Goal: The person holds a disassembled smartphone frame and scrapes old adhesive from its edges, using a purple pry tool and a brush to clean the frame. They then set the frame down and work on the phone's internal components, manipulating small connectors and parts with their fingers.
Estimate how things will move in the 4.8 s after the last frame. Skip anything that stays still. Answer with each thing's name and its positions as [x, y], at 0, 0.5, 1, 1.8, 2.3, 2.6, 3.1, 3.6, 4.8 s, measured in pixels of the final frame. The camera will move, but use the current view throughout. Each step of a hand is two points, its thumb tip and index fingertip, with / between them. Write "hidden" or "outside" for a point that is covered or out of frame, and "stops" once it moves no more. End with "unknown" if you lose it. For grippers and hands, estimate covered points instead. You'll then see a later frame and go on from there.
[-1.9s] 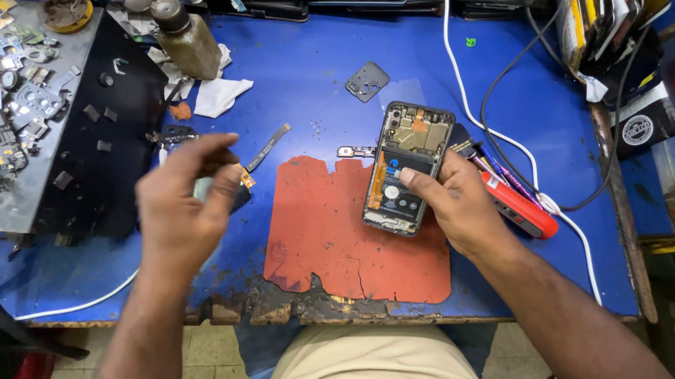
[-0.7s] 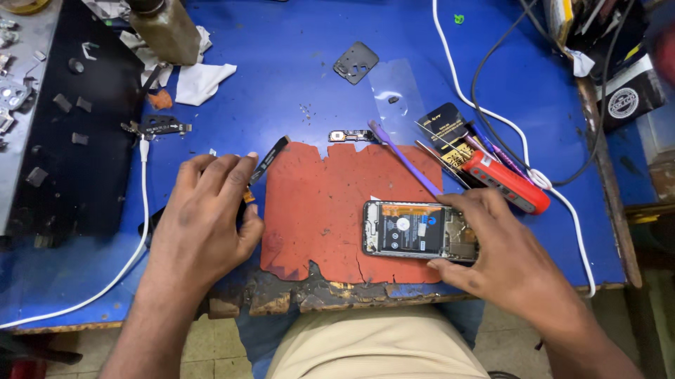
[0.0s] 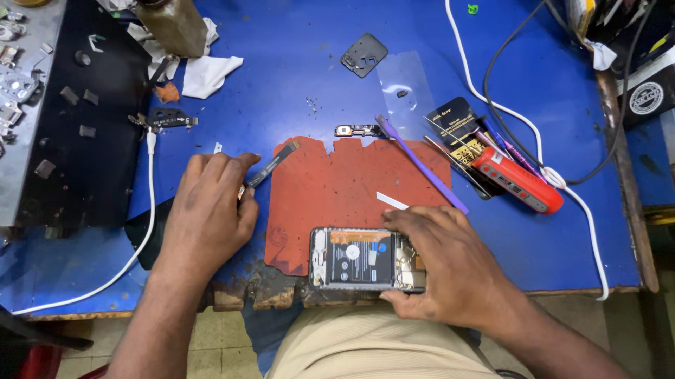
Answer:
opened smartphone frame: [371, 259] [357, 249] [369, 242] [382, 229] [388, 223] [392, 222] [396, 218] [397, 213] [391, 211]
cracked phone display with ribbon cable: [181, 223] [170, 226] [173, 218] [226, 216] [252, 210] [270, 210] [281, 210] stops
purple toothbrush: [421, 165] [414, 163] [421, 147] [430, 152] stops
thin utility knife blade: [392, 201] [413, 166] stops
left hand: [246, 194]/[254, 157] [238, 195]/[250, 163] [241, 190]/[247, 160] [283, 231]/[308, 207] [316, 232]/[335, 208] [333, 233]/[354, 215] [352, 229]/[372, 210] [358, 223]/[378, 201] [351, 230]/[371, 205]
right hand: [392, 296]/[389, 217] [385, 283]/[378, 208] [393, 279]/[388, 203] [399, 264]/[401, 193] [443, 217]/[447, 201] [456, 210]/[458, 201] [454, 221]/[447, 206] [443, 224]/[432, 205] [429, 219]/[413, 198]

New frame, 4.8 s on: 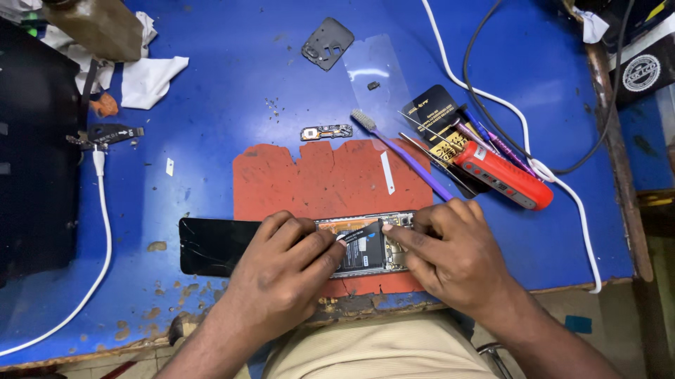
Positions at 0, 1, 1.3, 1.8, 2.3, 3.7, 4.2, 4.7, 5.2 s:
opened smartphone frame: [364, 245] [365, 257] [361, 262] [360, 262] [358, 269] [373, 281] stops
cracked phone display with ribbon cable: [241, 247] [239, 254] [242, 255] [257, 251] [246, 252] stops
white charging cable: [91, 291] [91, 291] [91, 291] [91, 291] [72, 326] [130, 318] stops
black flex cable with charging port board: [108, 136] [108, 136] [108, 136] [108, 136] [118, 139] [367, 271] [370, 283] [368, 288] [367, 300]
left hand: [319, 272]/[339, 244] [307, 276]/[323, 249] [287, 270]/[300, 253] [155, 283]/[153, 280] [110, 236]/[90, 228] [279, 334]/[302, 309] [280, 338]/[304, 313] [284, 339]/[306, 317] [299, 334]/[308, 318]
right hand: [408, 250]/[387, 230] [431, 249]/[419, 236] [426, 282]/[404, 270] [421, 288]/[397, 276] [413, 287]/[394, 281] [418, 319]/[435, 294] [428, 315]/[437, 300] [432, 308]/[428, 297] [426, 303]/[417, 296]

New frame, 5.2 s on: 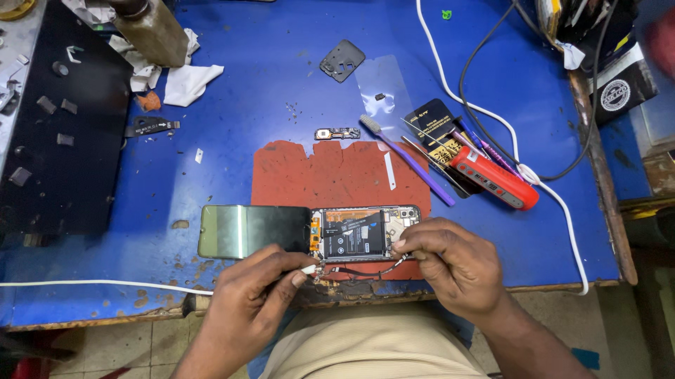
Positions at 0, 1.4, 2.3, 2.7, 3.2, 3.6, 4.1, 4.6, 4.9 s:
opened smartphone frame: [367, 234] [367, 234] [365, 210] [366, 205] [363, 203] stops
white charging cable: [146, 284] [148, 261] [179, 241] [188, 236] [187, 232] [187, 230] [178, 232] [180, 228] [185, 231]
black flex cable with charging port board: [362, 273] [360, 250] [352, 235] [349, 229] [348, 225] [347, 220] [346, 221] [344, 222] [345, 228]
left hand: [299, 275]/[308, 261] [296, 255]/[303, 232] [298, 231]/[305, 209] [298, 220]/[305, 200] [297, 217]/[303, 196] [297, 215]/[303, 192] [293, 218]/[299, 194] [289, 213]/[295, 190] [293, 217]/[298, 195]
right hand: [411, 248]/[403, 242] [411, 239]/[412, 218] [407, 250]/[396, 227] [402, 248]/[388, 219] [401, 242]/[387, 215] [399, 232]/[388, 208] [398, 233]/[385, 209] [405, 223]/[397, 204] [415, 226]/[407, 209]

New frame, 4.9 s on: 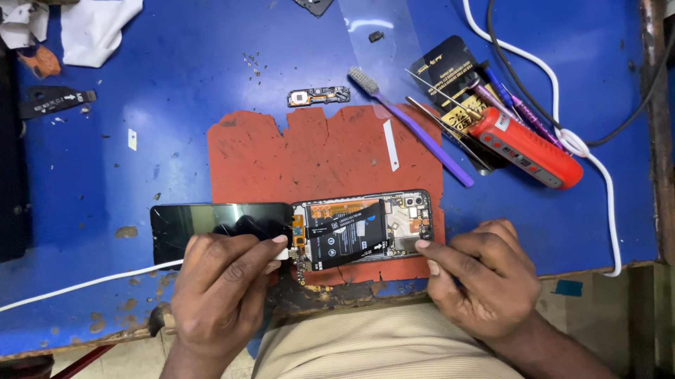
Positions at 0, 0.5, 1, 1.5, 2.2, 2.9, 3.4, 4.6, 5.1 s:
opened smartphone frame: [362, 230] [361, 226] [361, 226] [363, 234] [359, 241] [365, 246] stops
white charging cable: [135, 272] [143, 267] [144, 266] [119, 286] [100, 302] [58, 329] [54, 347] [68, 344] [86, 336]
black flex cable with charging port board: [343, 257] [346, 251] [344, 247] [347, 254] [342, 260] [344, 267] [347, 274] stops
left hand: [273, 257]/[275, 236] [278, 254]/[281, 233] [278, 252]/[280, 230] [275, 262]/[280, 238] [272, 272]/[275, 245] [265, 282]/[271, 262] [269, 279]/[270, 267] stops
right hand: [435, 257]/[426, 242] [415, 270]/[399, 244] [413, 267]/[395, 240] [415, 267]/[397, 244] [413, 274]/[397, 251] [424, 273]/[414, 254] [429, 278]/[416, 262] [427, 280]/[416, 265] [416, 284]/[402, 272]

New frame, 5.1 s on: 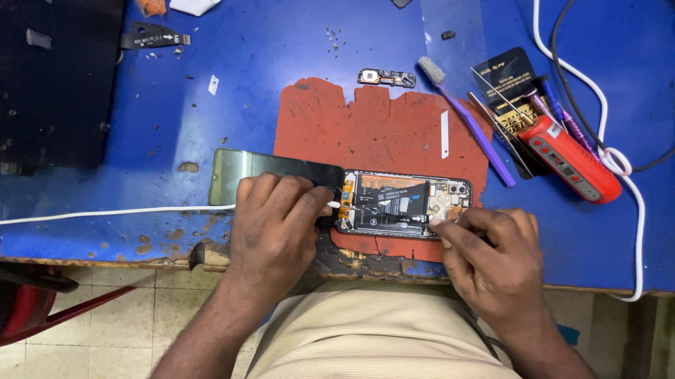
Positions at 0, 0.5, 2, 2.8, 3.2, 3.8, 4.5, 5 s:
white charging cable: [163, 210] [171, 202] [151, 202] [128, 223] [120, 216] [133, 208] [118, 211] [122, 212]
black flex cable with charging port board: [386, 215] [384, 211] [383, 213] [363, 232] [353, 229] [357, 226] [348, 219] [349, 222]
left hand: [315, 209]/[327, 193] [316, 209]/[325, 189] [314, 208]/[323, 191] [315, 235]/[334, 219] [325, 237]/[330, 219] [326, 248]/[335, 220] [315, 236]/[319, 217] [322, 236]/[324, 215]
right hand: [448, 240]/[439, 223] [444, 237]/[434, 220] [444, 235]/[436, 216] [374, 240]/[367, 211] [354, 233]/[347, 203] [357, 235]/[351, 216] [358, 224]/[355, 209] [359, 226]/[354, 211]

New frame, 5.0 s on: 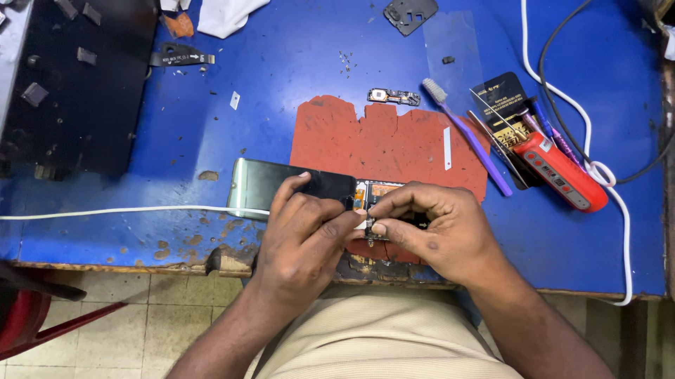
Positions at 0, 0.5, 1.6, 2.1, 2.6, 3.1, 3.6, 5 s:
white charging cable: [177, 207] [178, 206] [176, 208] [182, 214] [182, 230] [186, 229] [188, 231] [172, 232]
black flex cable with charging port board: [377, 221] [376, 220] [372, 227] [398, 222] [403, 213] [402, 212] [397, 221] [387, 223]
left hand: [352, 234]/[358, 213] [351, 233]/[359, 212] [341, 237]/[356, 221] [346, 230]/[355, 214] [352, 230]/[354, 225] [355, 228]/[355, 221] [359, 231]/[359, 220] [337, 232]/[344, 218]
right hand: [383, 226]/[378, 213] [383, 224]/[378, 210] [378, 231]/[366, 219] [426, 229]/[426, 214] [417, 236]/[419, 220] [414, 236]/[418, 216] [397, 242]/[408, 230] [391, 235]/[391, 213]

